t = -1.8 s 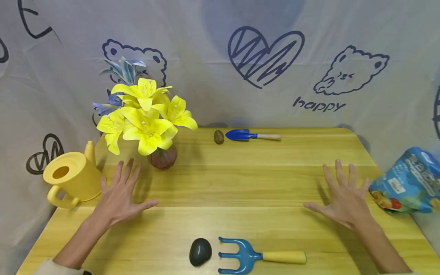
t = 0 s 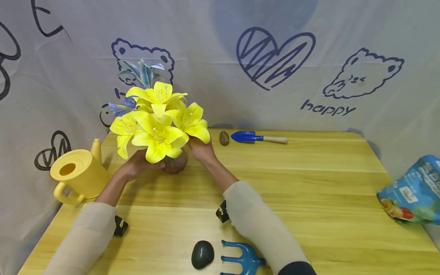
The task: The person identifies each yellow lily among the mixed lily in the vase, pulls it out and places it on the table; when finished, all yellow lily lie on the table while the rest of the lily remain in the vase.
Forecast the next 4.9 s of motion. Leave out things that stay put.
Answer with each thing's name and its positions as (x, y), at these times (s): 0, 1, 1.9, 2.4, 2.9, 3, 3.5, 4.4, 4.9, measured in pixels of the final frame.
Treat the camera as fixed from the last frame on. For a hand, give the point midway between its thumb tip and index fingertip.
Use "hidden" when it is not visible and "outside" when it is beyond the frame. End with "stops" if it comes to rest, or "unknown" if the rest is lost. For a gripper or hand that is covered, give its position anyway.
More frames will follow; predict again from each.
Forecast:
yellow lily: (190, 124) (263, 79) (326, 158) (336, 165) (336, 162) stops
yellow lily: (159, 98) (159, 98) (159, 98) (159, 98) (159, 98) (159, 98) (159, 98) (201, 108) (277, 78)
right hand: (183, 133) (238, 104) (320, 168) (329, 177) (322, 165) (303, 153) (197, 138) (186, 124) (246, 106)

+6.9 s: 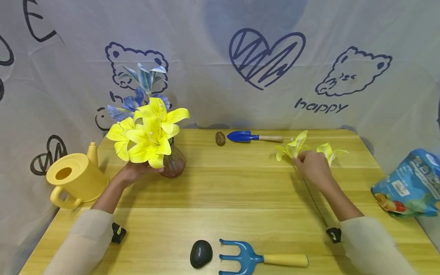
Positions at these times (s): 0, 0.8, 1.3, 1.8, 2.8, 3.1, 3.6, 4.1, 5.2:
yellow lily: (149, 144) (149, 144) (168, 143) (174, 130) (275, 83) (270, 128) (264, 154) (261, 156) (264, 150)
yellow lily: (164, 115) (164, 115) (164, 115) (164, 115) (164, 115) (164, 115) (164, 115) (164, 115) (178, 126)
right hand: (286, 162) (170, 152) (174, 148) (175, 142) (251, 112) (264, 147) (263, 167) (268, 171) (181, 146)

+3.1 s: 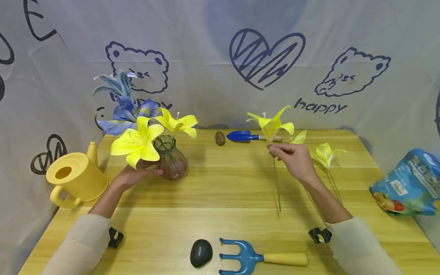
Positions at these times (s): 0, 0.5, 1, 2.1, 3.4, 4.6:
yellow lily: (271, 128) (264, 154) (262, 155) (264, 148) stops
yellow lily: (176, 123) (176, 123) (176, 123) (179, 126) (243, 75) (239, 162)
right hand: (265, 146) (262, 167) (267, 171) (182, 146) (216, 101) (244, 176)

